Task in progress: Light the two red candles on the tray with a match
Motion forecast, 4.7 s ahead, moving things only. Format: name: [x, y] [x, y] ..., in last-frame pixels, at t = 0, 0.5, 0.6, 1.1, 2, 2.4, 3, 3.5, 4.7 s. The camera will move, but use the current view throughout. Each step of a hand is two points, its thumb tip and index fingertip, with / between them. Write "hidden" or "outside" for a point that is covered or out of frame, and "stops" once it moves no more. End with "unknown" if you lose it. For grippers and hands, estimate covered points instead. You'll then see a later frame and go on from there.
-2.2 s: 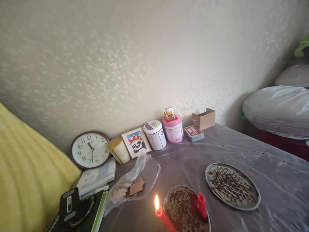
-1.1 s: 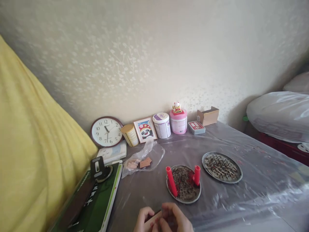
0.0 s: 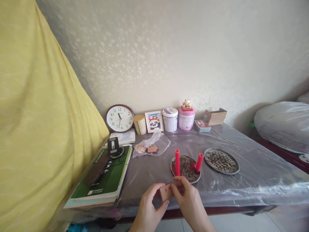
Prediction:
small brown matchbox: [166, 193] [163, 184] [164, 185] [167, 187] [169, 185] [167, 186] [164, 192] [165, 192] hidden
left hand: [164, 200]/[165, 186] [164, 191]/[161, 179] [165, 193]/[163, 180] [162, 184]/[162, 190] [157, 181]/[157, 187] [165, 188]/[158, 173] [171, 198]/[168, 180] [172, 202]/[168, 181] [170, 194]/[171, 183]
right hand: [173, 184]/[172, 181] [172, 187]/[170, 173] [174, 190]/[169, 173] [176, 193]/[168, 182] [178, 192]/[171, 180] [176, 192]/[171, 181] [170, 191]/[165, 194] [172, 193]/[168, 197] [173, 178]/[172, 182]

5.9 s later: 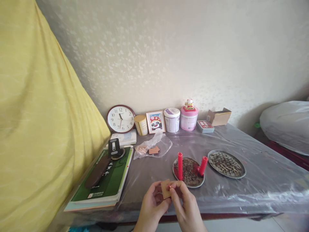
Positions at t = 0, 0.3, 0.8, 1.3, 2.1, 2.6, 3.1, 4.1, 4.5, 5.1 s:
small brown matchbox: [166, 189] [166, 189] [163, 187] [159, 186] [159, 186] [149, 180] [158, 185] [141, 177] [142, 177] [142, 174]
wooden match: [169, 188] [169, 188] [179, 178] [175, 178] [173, 186] [176, 178] [170, 189] [177, 177] [176, 178] [175, 180]
left hand: [171, 197]/[167, 185] [170, 198]/[166, 184] [164, 196]/[164, 183] [159, 192]/[162, 181] [159, 193]/[161, 182] [152, 187]/[151, 177] [158, 192]/[158, 180] [142, 177]/[144, 169] [142, 178]/[145, 172] [143, 177]/[145, 173]
right hand: [172, 188]/[170, 192] [172, 189]/[171, 192] [180, 180]/[179, 182] [178, 181]/[175, 177] [180, 191]/[175, 189] [181, 180]/[176, 179] [177, 194]/[173, 193] [183, 176]/[180, 183] [181, 176]/[180, 181] [180, 175]/[181, 183]

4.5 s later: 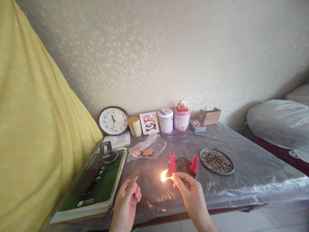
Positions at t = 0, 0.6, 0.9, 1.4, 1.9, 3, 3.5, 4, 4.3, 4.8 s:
wooden match: [168, 178] [167, 180] [166, 179] [168, 169] [181, 156] [177, 154] [196, 151] [203, 156] [201, 156] [201, 157]
right hand: [173, 176]/[172, 181] [172, 175]/[173, 183] [171, 176]/[171, 182] [175, 170]/[172, 171] [187, 159]/[187, 159] [183, 157]/[182, 158] [203, 154]/[201, 156] [210, 156]/[208, 162] stops

